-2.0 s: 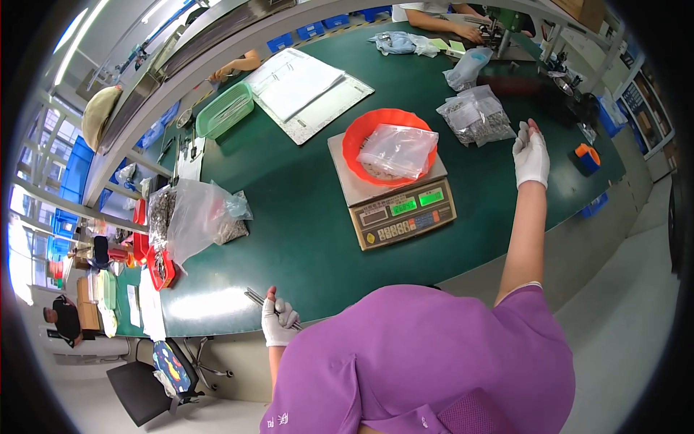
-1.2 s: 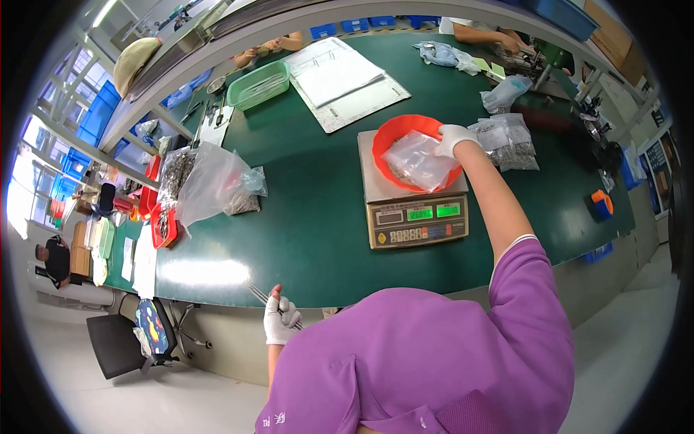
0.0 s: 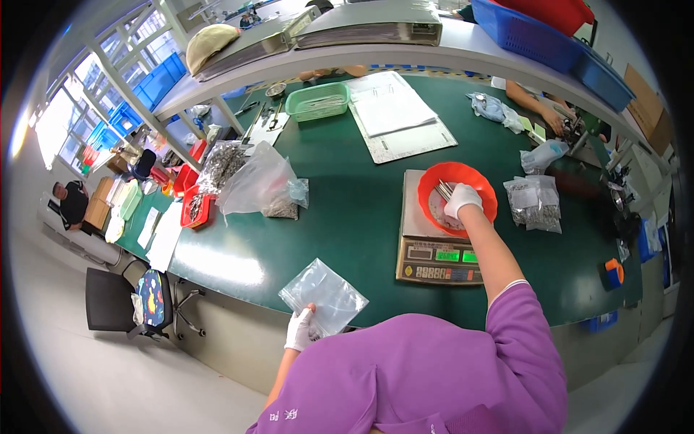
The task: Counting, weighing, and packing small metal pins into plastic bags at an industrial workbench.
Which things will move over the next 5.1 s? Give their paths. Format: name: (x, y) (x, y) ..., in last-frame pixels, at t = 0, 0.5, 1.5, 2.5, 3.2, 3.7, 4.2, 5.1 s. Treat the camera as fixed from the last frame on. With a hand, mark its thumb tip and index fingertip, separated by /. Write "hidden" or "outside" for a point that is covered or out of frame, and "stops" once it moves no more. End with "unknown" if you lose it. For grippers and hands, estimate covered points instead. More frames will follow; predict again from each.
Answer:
clear empty plastic bag: (323, 296) (309, 309) (207, 339) (158, 234) (158, 230) (158, 230) hidden hidden
bundle of metal pins: hidden hidden hidden hidden (142, 242) (141, 218) (139, 218) (146, 210)
handful of metal pins: (446, 192) (443, 199) (294, 189) (208, 238) (163, 251) (140, 235) (133, 235) hidden
left hand: (311, 304)/(311, 304) (299, 315)/(300, 315) (206, 346)/(210, 347) (156, 238)/(159, 244) (143, 239)/(146, 243) (143, 216)/(145, 221) (141, 217)/(145, 220) (145, 214)/(150, 209)
right hand: (451, 206)/(458, 196) (459, 208)/(460, 204) (299, 166)/(305, 177) (210, 244)/(217, 245) (164, 253)/(170, 259) (140, 241)/(144, 241) (138, 240)/(138, 236) (147, 213)/(146, 214)

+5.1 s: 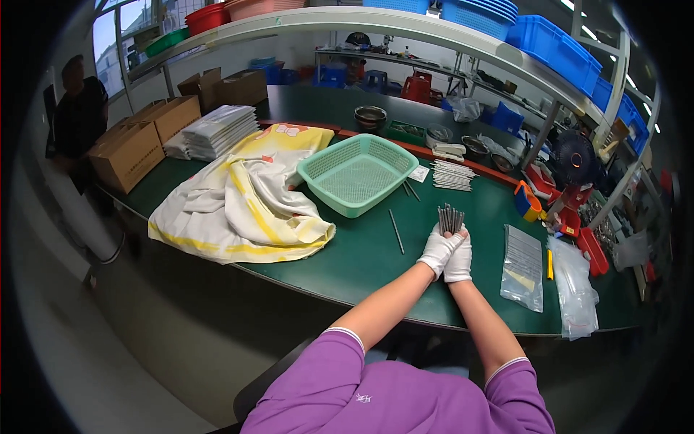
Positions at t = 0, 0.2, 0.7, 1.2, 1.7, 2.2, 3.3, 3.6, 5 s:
bundle of metal pins: (450, 221) (465, 223) (452, 228) (439, 219) (423, 210) (405, 199) (327, 197) (332, 197) (426, 215)
light green plastic basket: (358, 173) (358, 173) (358, 173) (363, 145) (281, 141) (288, 139) stops
single metal pin: (407, 190) (407, 190) (407, 190) (407, 190) (407, 190) (407, 190) (341, 181) hidden hidden
single metal pin: (413, 191) (413, 191) (413, 191) (413, 191) (413, 191) (413, 191) (343, 176) hidden hidden
single metal pin: (399, 156) (399, 156) (399, 156) (399, 156) (399, 156) (399, 156) (399, 156) (382, 150) hidden
left hand: (470, 231)/(463, 224) (474, 229)/(469, 217) (466, 236)/(463, 229) (468, 256)/(469, 247) (464, 245)/(466, 240) (420, 196)/(418, 204) (335, 185)/(334, 192) (340, 187)/(341, 196) (439, 222)/(436, 218)
right hand: (466, 229)/(458, 229) (468, 225)/(458, 224) (460, 209)/(459, 185) (373, 173)/(366, 169) (322, 150)/(311, 126) (424, 226)/(433, 223) (352, 189)/(355, 186) (389, 156)/(390, 157) (432, 227)/(430, 218)

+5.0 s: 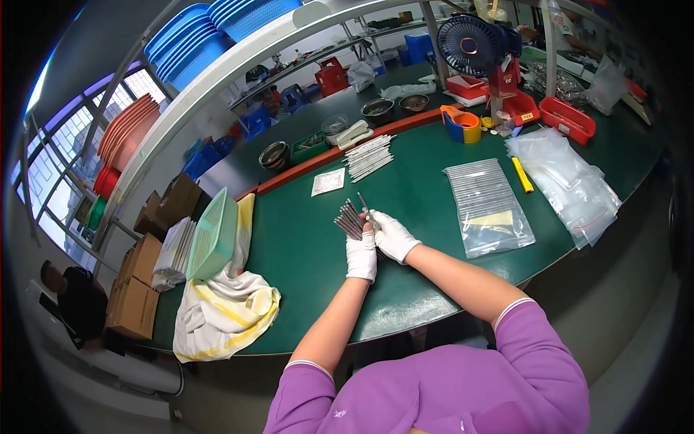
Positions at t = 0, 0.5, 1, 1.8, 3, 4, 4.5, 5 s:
bundle of metal pins: (352, 222) (349, 221) (379, 222) (370, 236) (392, 230) stops
left hand: (367, 221)/(366, 216) (368, 217)/(360, 205) (377, 230)/(371, 221) (362, 240)/(353, 219) (376, 225)/(372, 210) (369, 226)/(366, 208) unknown
right hand: (367, 227)/(363, 218) (366, 242)/(357, 220) (364, 226)/(366, 188) (376, 242)/(374, 215) (403, 198)/(398, 194) (400, 207)/(399, 185) (402, 208)/(402, 204) (398, 164)/(401, 164)

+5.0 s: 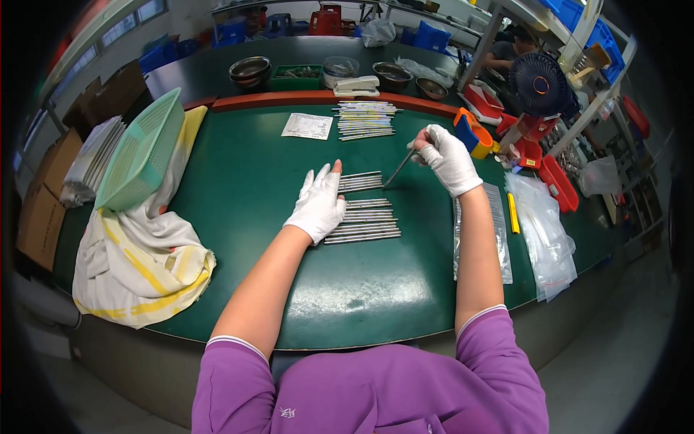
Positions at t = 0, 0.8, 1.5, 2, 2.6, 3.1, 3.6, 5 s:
left hand: (341, 197)/(338, 163) (343, 193)/(349, 172) (354, 199)/(349, 169) (330, 169)/(323, 149) (353, 197)/(346, 173) (359, 206)/(346, 171) (357, 210)/(348, 171) (360, 212)/(348, 175)
right hand: (415, 146)/(416, 148) (399, 189)/(397, 180) (409, 177)/(411, 175) (348, 182)/(347, 174) (398, 204)/(397, 199) (418, 179)/(419, 181) (399, 180)/(407, 171) (401, 209)/(402, 209)

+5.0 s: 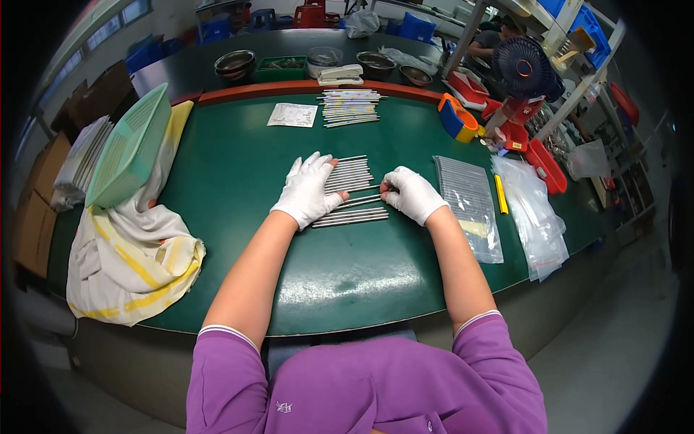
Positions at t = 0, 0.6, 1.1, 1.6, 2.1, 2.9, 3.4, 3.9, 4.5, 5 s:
bundle of metal pins: (349, 191) (349, 191) (349, 191) (349, 190) (347, 190) (344, 188) (336, 197) (335, 195) (341, 206) (340, 203)
left hand: (346, 196)/(333, 160) (335, 187)/(334, 161) (342, 187)/(331, 154) (346, 192)/(327, 154) (341, 187)/(330, 153) (338, 189)/(328, 165) (332, 200)/(315, 166) (319, 178)/(311, 160) (324, 198)/(315, 181) (317, 190)/(311, 180)
right hand: (387, 192)/(388, 192) (380, 165)/(384, 163) (396, 182)/(396, 174) (377, 196)/(379, 191) (406, 158)/(409, 153) (365, 170)/(364, 152) (361, 171)/(354, 166) (384, 149)/(366, 140) (387, 157)/(359, 152) (385, 152)/(354, 146)

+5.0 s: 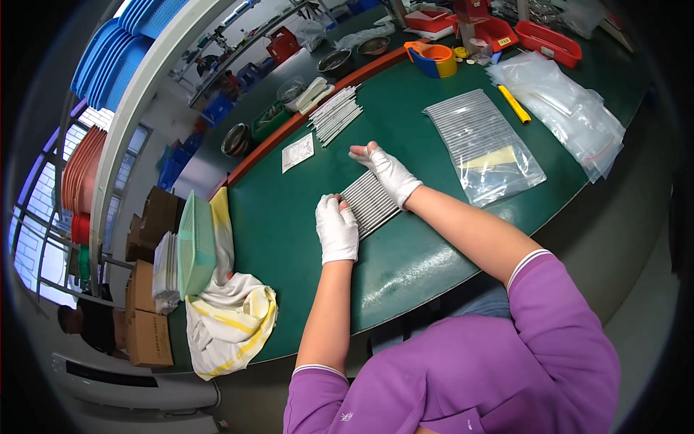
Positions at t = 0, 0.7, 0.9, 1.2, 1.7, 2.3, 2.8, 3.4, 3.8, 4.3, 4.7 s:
bundle of metal pins: (368, 203) (352, 194) (348, 191) (347, 192) (360, 198) (365, 203) (349, 193) (358, 193) (360, 217) (374, 226) (369, 205)
left hand: (344, 203)/(336, 197) (339, 181)/(322, 168) (332, 172)/(316, 161) (331, 174)/(316, 163) (348, 202)/(332, 186) (359, 213)/(338, 194) (318, 174)/(318, 167) (352, 213)/(336, 189) (317, 226)/(304, 209) (284, 215)/(289, 206) (274, 218)/(283, 207)
right hand: (371, 141)/(352, 149) (405, 115)/(385, 125) (402, 116)/(383, 126) (399, 116)/(380, 126) (364, 154)/(355, 155) (390, 141)/(384, 130) (384, 144)/(377, 137) (373, 161)/(362, 146) (367, 212)/(357, 187) (391, 237)/(372, 206) (367, 199)/(352, 173)

